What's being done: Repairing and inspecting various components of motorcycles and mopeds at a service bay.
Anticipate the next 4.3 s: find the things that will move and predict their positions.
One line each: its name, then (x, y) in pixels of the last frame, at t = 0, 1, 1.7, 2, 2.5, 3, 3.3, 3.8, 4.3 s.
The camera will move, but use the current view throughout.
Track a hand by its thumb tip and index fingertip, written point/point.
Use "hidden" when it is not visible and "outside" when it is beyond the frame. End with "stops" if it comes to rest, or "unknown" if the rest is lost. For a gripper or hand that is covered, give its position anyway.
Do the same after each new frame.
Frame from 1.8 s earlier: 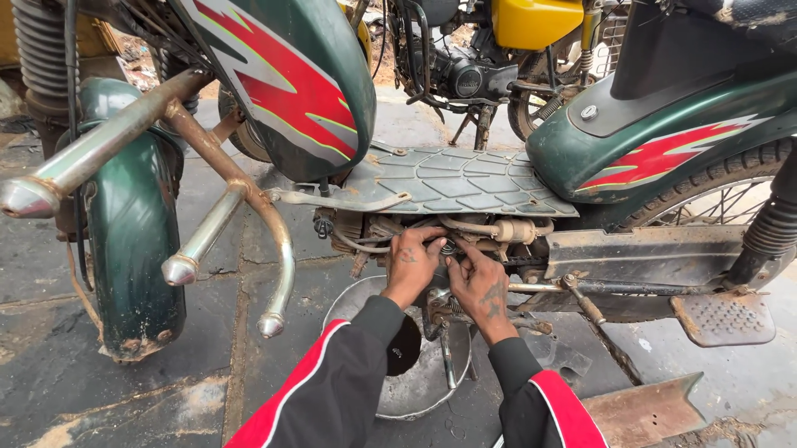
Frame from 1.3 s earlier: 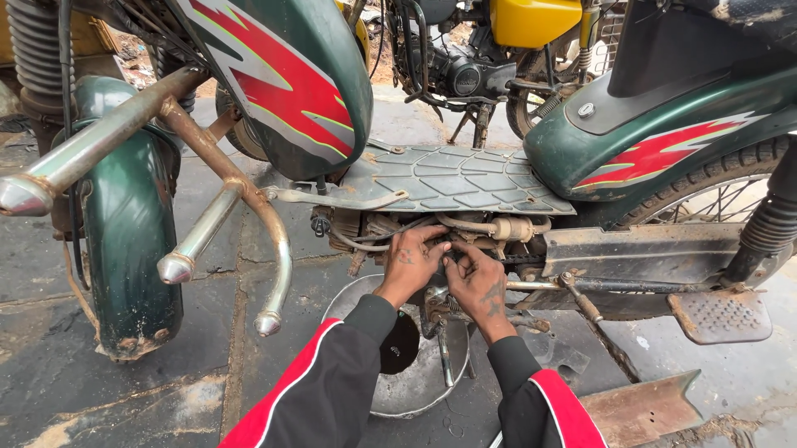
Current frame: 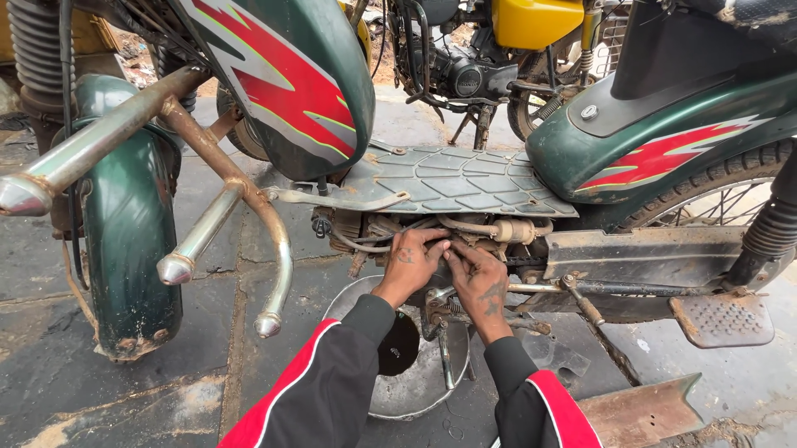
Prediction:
left hand: (447, 244)/(444, 234) (440, 241)/(439, 233) (439, 245)/(437, 223) (448, 247)/(459, 226) outside outside outside outside outside
right hand: (446, 254)/(456, 239) (446, 258)/(457, 248) (457, 280)/(463, 263) (502, 370)/(500, 353) outside outside outside outside outside

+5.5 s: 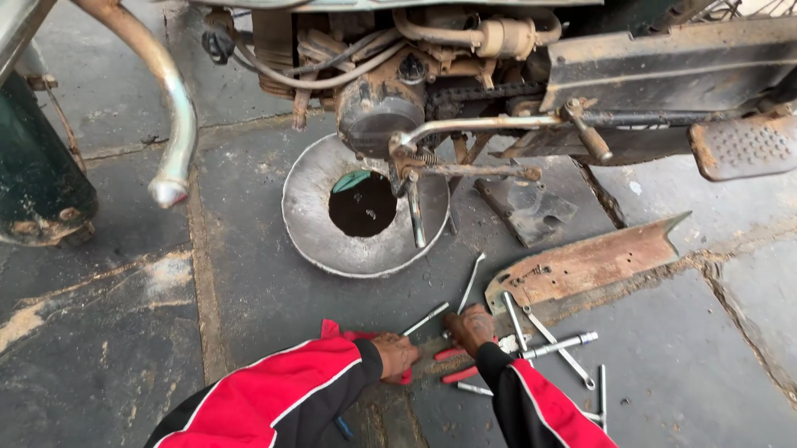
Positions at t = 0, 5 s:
red rag: (361, 342) outside

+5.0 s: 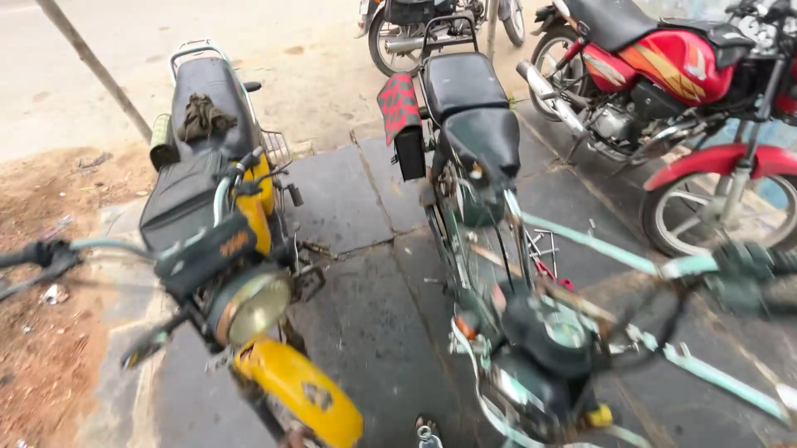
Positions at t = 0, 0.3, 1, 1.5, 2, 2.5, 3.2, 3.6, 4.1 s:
ratchet wrench with red and black handle: hidden (440, 332) (475, 242) (459, 256) (438, 230) (392, 246) (390, 285) (427, 331) (427, 331)
steel ring spanner: hidden hidden hidden hidden hidden hidden hidden (408, 201) (414, 272)
small steel socket: hidden (312, 246) (446, 119) (494, 123) (484, 146) (462, 190) (444, 199) hidden hidden

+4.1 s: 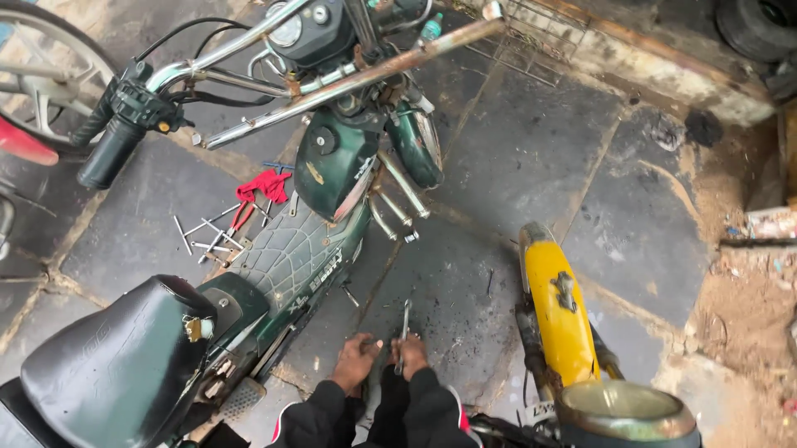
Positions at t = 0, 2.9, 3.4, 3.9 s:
yellow motorcycle: (592, 386) outside outside outside
steel ring spanner: (403, 333) hidden (517, 442) (517, 442)
left hand: (380, 344)/(371, 336) outside (712, 440)/(695, 382) (616, 291)/(619, 269)

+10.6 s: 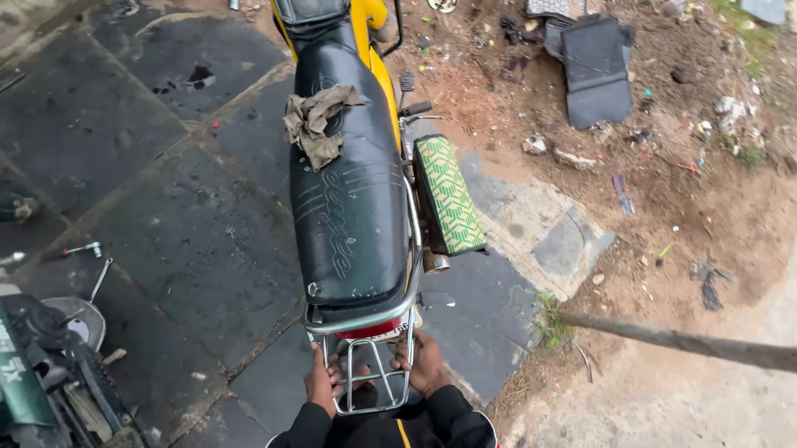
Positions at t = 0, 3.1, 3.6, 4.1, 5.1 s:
yellow motorcycle: (346, 137) (292, 115) (292, 115) hidden hidden

